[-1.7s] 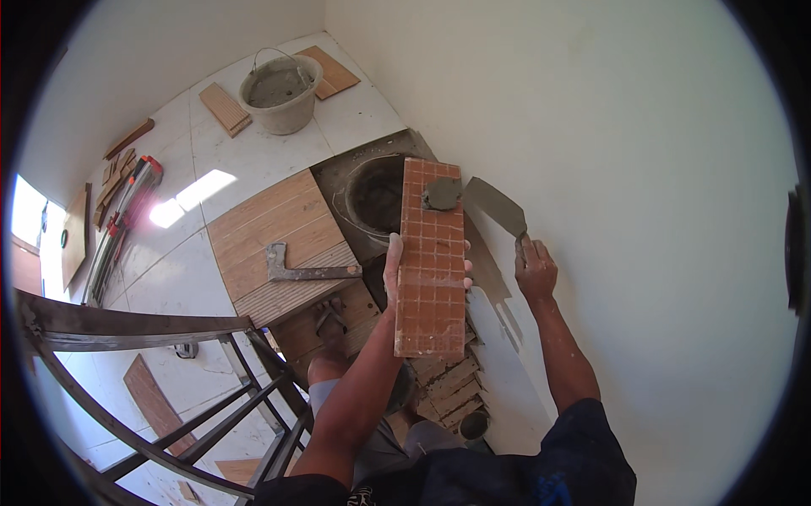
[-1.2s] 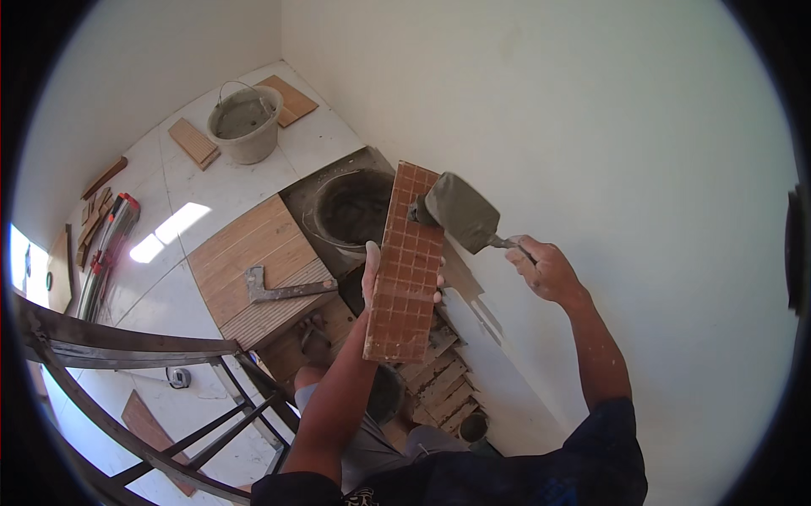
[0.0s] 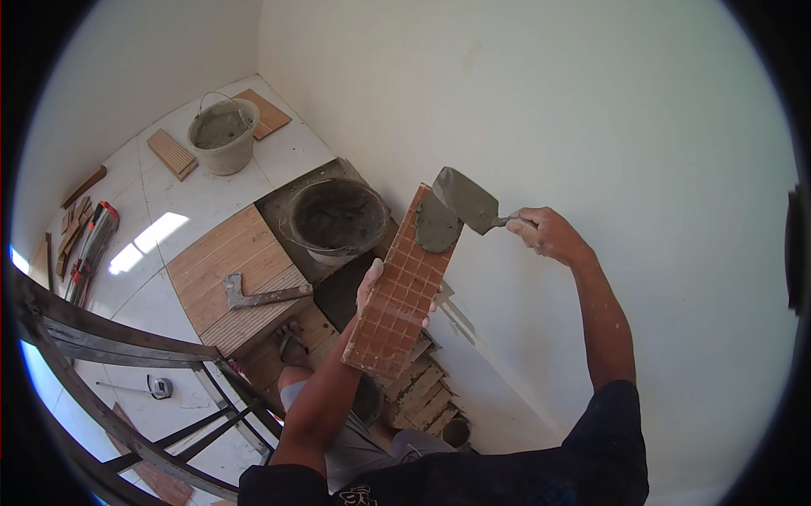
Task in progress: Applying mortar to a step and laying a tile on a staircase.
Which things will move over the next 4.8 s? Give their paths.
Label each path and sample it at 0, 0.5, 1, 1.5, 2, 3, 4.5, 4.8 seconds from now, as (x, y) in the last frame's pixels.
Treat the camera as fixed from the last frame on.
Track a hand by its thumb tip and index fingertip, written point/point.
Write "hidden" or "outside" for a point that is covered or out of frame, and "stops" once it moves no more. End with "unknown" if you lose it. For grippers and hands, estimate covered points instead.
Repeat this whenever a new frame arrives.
grooved rectangular tile with terracotta back: (404, 281) (403, 274) (395, 274) (313, 264) (307, 247) (309, 248) (345, 240) (358, 244)
metal mortar trowel: (470, 204) (457, 227) (418, 309) (381, 207) (340, 226) (339, 240) (418, 178) (399, 225)
left hand: (377, 257)/(429, 255) (375, 251)/(425, 250) (367, 250)/(409, 251) (285, 244)/(308, 244) (285, 230)/(302, 232) (290, 233)/(306, 233) (307, 227)/(352, 216) (317, 236)/(362, 227)
right hand: (514, 223)/(517, 227) (506, 248)/(502, 255) (467, 324)/(464, 316) (413, 244)/(417, 233) (364, 234)/(365, 236) (386, 244)/(385, 242) (446, 232)/(439, 229) (445, 231)/(450, 242)

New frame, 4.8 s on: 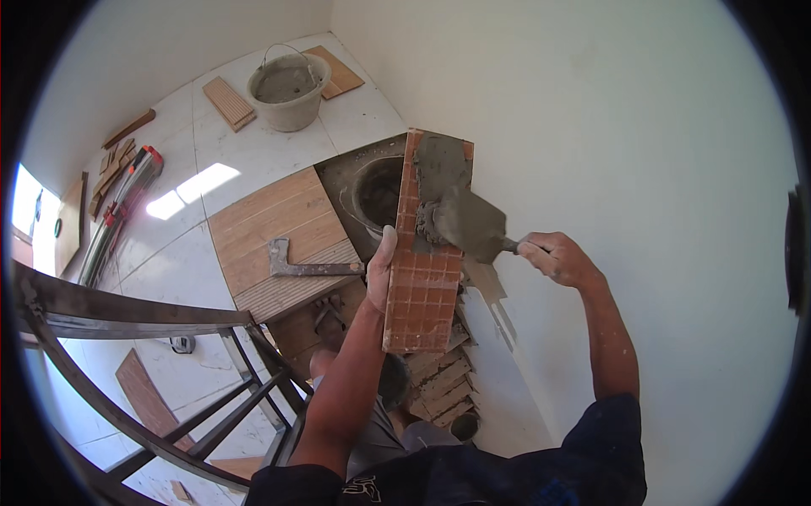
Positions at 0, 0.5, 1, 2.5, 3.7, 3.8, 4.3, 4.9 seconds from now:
grooved rectangular tile with terracotta back: (428, 243) (443, 250) (423, 257) (428, 271) (427, 305) (419, 306) (418, 297) (417, 298)
metal mortar trowel: (474, 226) (464, 244) (449, 341) (454, 351) (475, 383) (472, 387) (461, 407) (460, 400)
left hand: (383, 227)/(434, 223) (403, 220)/(453, 217) (390, 223)/(437, 220) (401, 230)/(438, 229) (442, 325)/(436, 295) (429, 326)/(431, 300) (428, 312)/(432, 291) (428, 313)/(431, 291)
right hand: (523, 244)/(524, 254) (515, 258)/(521, 271) (496, 357)/(503, 355) (498, 371)/(504, 375) (474, 416)/(482, 408) (471, 417)/(477, 412) (460, 434)/(464, 436) (457, 427)/(461, 425)

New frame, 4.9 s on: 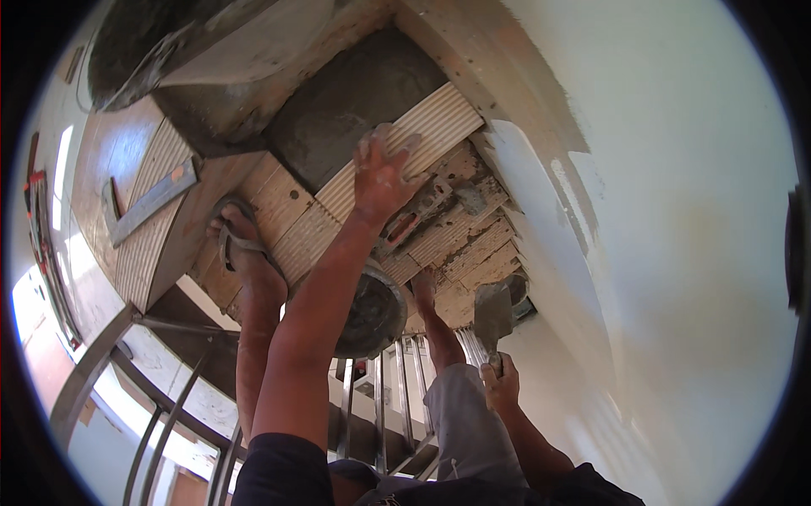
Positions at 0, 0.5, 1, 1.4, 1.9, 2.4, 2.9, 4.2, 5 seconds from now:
metal mortar trowel: (493, 316) (486, 302) (496, 292) (527, 233) (544, 175) (507, 157) (480, 182) (478, 140) (474, 137)
left hand: (421, 178)/(418, 136) (422, 179)/(393, 136) (427, 180)/(397, 137) (425, 181)/(396, 139) (426, 182)/(383, 139) stops
right hand: (486, 367)/(492, 360) (483, 353)/(488, 346) (487, 345)/(490, 341) (482, 272)/(487, 258) (462, 168)/(476, 143) (431, 159)/(440, 137) (419, 175)/(428, 154) (413, 157)/(419, 136) (409, 160)/(414, 141)

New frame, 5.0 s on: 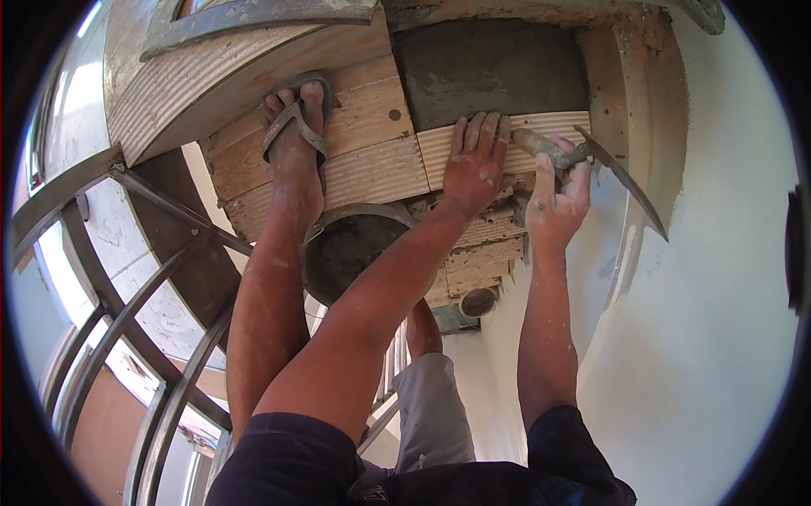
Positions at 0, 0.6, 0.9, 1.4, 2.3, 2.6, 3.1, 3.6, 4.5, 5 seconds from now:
metal mortar trowel: (613, 176) (609, 175) (613, 183) (615, 214) (561, 271) (563, 266) (592, 232) (588, 186) (592, 193) (595, 183)
left hand: (513, 180)/(508, 120) (512, 181)/(507, 120) (515, 181)/(510, 121) (489, 197)/(484, 130) (423, 187)/(426, 137) (429, 186)/(423, 132) (428, 188)/(412, 126) (429, 189)/(417, 127) (430, 191)/(413, 128) (433, 191)/(424, 129)
right hand: (547, 157)/(557, 143) (542, 159)/(551, 144) (545, 162)/(556, 147) (552, 194)/(564, 179) (522, 271)/(533, 255) (523, 266)/(534, 252) (535, 218)/(548, 201) (537, 172)/(551, 159) (536, 173)/(551, 159) (548, 168)/(565, 156)

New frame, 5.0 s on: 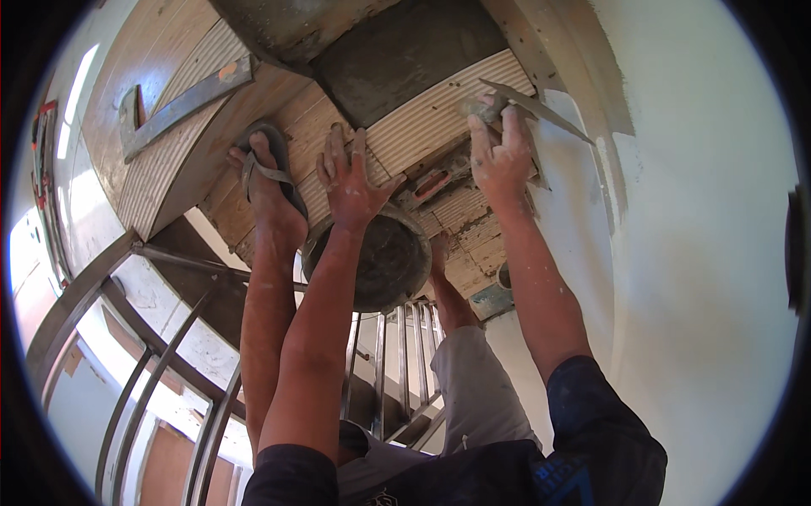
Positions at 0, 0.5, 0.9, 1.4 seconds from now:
metal mortar trowel: (528, 110) (505, 117) (510, 118) (537, 182)
left hand: (398, 179)/(363, 129) (396, 178)/(363, 130) (396, 177)/(361, 129) (391, 179)/(342, 132)
right hand: (475, 116)/(487, 98) (468, 121)/(475, 107) (460, 125)/(477, 105) (494, 183)/(505, 162)

